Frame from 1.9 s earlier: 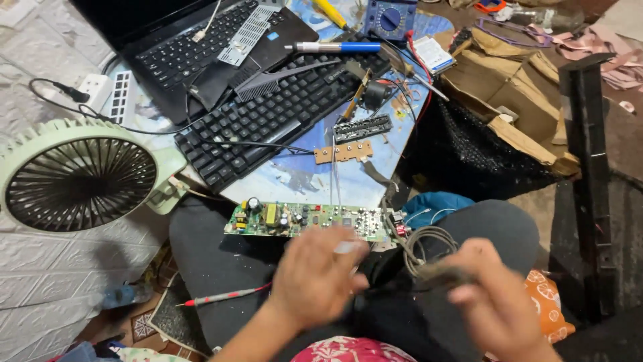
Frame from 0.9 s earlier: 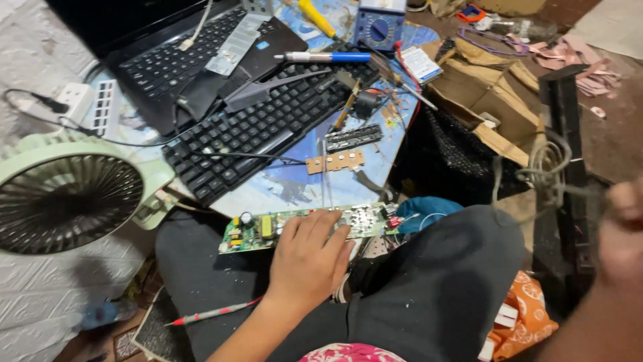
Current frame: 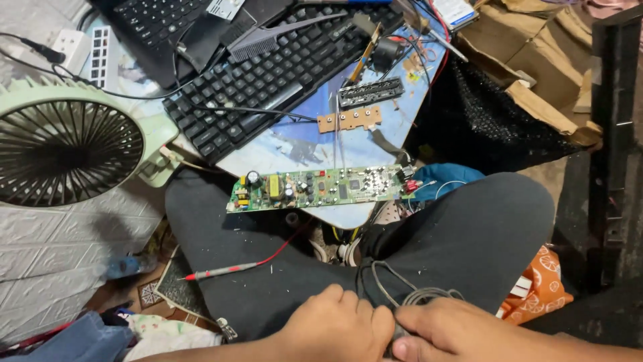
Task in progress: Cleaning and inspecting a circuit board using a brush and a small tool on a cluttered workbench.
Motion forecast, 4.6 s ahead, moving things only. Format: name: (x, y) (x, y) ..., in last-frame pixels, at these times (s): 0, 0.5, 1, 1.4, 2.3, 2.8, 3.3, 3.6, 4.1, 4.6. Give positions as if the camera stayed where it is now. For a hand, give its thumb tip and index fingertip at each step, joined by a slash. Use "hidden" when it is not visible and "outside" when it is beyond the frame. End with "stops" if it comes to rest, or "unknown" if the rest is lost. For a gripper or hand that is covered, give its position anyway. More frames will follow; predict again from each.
coiled grey power cord with plug: (422, 300) (402, 314) (382, 315) (374, 319) (353, 260) (360, 261) (375, 248) (415, 256) (400, 292) (400, 292)
small dark plug adapter: hidden hidden hidden hidden (326, 260) (339, 269) (367, 290) (353, 263) (394, 255) (374, 271)
left hand: (379, 317)/(363, 333) (370, 318)/(352, 337) (361, 313)/(346, 335) (378, 340)/(348, 333) (336, 278)/(341, 247) (341, 280)/(350, 260) (371, 303)/(374, 289) (365, 276)/(359, 267) (383, 256)/(400, 283) (366, 265)/(400, 263)
right hand: (390, 344)/(422, 346) (386, 346)/(403, 356) (386, 347)/(403, 358) (387, 342)/(419, 355) (383, 270)/(366, 280) (372, 272)/(374, 263) (379, 288)/(396, 280) (424, 324)/(431, 312) (457, 327)/(447, 324) (439, 230)/(435, 217)

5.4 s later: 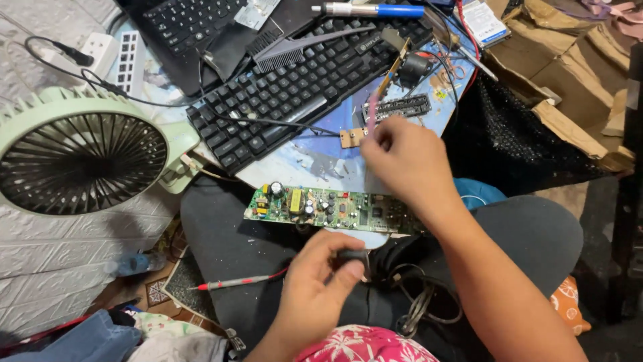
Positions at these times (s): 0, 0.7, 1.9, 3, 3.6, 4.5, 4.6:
small dark plug adapter: (351, 261) (364, 265) (416, 277) (451, 293) (449, 286) (451, 276) (451, 276)
pink-handled metal tweezers: (372, 117) (452, 257) (486, 292) (528, 307) (529, 295) (511, 299) (504, 297)
left hand: (357, 263)/(362, 246) (354, 254)/(373, 244) (407, 259)/(428, 259) (447, 269)/(466, 276) (445, 262)/(464, 270) (470, 289)/(462, 267) (468, 285)/(462, 266)
right hand: (369, 141)/(377, 154) (422, 266)/(439, 256) (475, 296)/(478, 285) (518, 310)/(522, 304) (512, 301)/(517, 293) (486, 295)/(494, 284) (492, 296)/(495, 286)

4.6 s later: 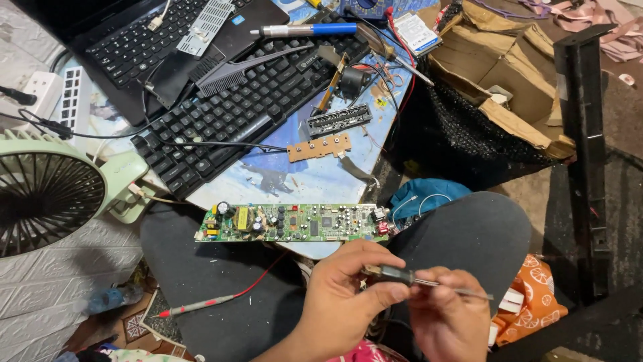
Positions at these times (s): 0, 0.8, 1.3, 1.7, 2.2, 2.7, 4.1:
small dark plug adapter: (390, 274) (373, 263) (377, 260) (387, 258) (389, 258) (383, 258) (379, 253)
pink-handled metal tweezers: (452, 289) (434, 303) (430, 310) (436, 303) (435, 306) (428, 305) (416, 296)
left hand: (405, 281)/(400, 262) (379, 269)/(389, 248) (386, 265)/(389, 251) (387, 270)/(393, 244) (379, 258)/(402, 248) (376, 258)/(391, 244) (373, 256)/(391, 241)
right hand: (442, 289)/(445, 279) (401, 295)/(411, 276) (402, 288)/(413, 284) (407, 289)/(417, 276) (403, 290)/(416, 284) (400, 285)/(401, 278) (406, 293)/(407, 280)

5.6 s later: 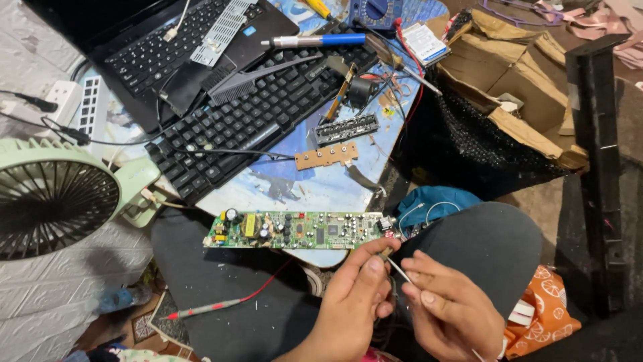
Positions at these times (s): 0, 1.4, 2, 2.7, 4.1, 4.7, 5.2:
small dark plug adapter: (383, 256) (380, 278) (369, 280) (360, 271) (364, 266) stops
pink-handled metal tweezers: (430, 306) (456, 288) (427, 299) (425, 301) (425, 307) stops
left hand: (375, 256)/(396, 241) (373, 253)/(401, 253) (369, 260)/(397, 255) (359, 256)/(379, 245) (364, 254)/(383, 241) stops
right hand: (409, 298)/(421, 285) (430, 287)/(445, 281) (404, 304)/(413, 292) (394, 293)/(402, 293) (396, 290)/(402, 289) (396, 287)/(401, 281) (400, 290)/(391, 280)

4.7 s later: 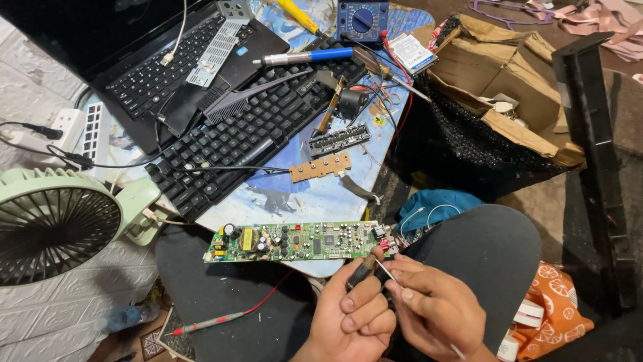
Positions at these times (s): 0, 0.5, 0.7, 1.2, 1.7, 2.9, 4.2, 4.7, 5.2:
pink-handled metal tweezers: (420, 310) (419, 314) (427, 312) (427, 314) (443, 308) (416, 309) (412, 317) (416, 313) (407, 311)
left hand: (362, 261)/(379, 249) (364, 260)/(379, 250) (366, 262)/(381, 252) (366, 264)/(380, 252) (354, 262)/(365, 235) (363, 273)/(390, 275) (344, 252)/(385, 268) (351, 254)/(384, 261) (357, 255)/(385, 267)
right hand: (393, 293)/(397, 287) (397, 296)/(388, 287) (395, 293)/(410, 300) (399, 295)/(389, 286) (433, 308)/(435, 305) (397, 296)/(415, 323) (399, 308)/(409, 323) (386, 303)/(396, 300) (382, 304)/(387, 302)

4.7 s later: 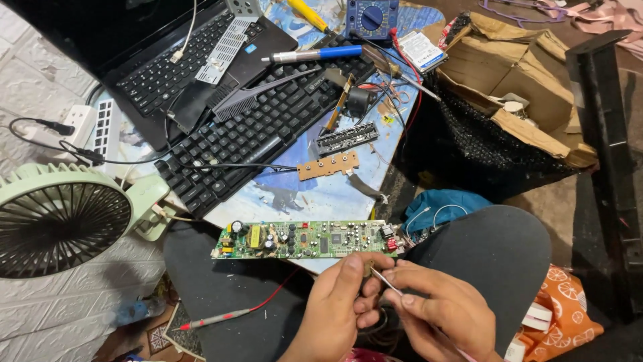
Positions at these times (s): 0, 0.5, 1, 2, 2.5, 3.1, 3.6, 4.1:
pink-handled metal tweezers: (422, 315) (412, 312) (408, 307) (404, 304) (403, 306) (408, 303) (419, 316) (424, 314)
left hand: (356, 253)/(389, 261) (363, 255)/(390, 267) (365, 255)/(391, 266) (365, 252)/(391, 264) (364, 254)/(391, 265) (359, 250)/(394, 264) (353, 250)/(389, 263) (356, 259)/(383, 246)
right hand: (391, 304)/(401, 301) (387, 305)/(392, 303) (392, 305)/(399, 302) (389, 304)/(397, 301) (396, 309)/(391, 293) (388, 303)/(391, 296) (396, 305)/(408, 306) (395, 296)/(404, 300)

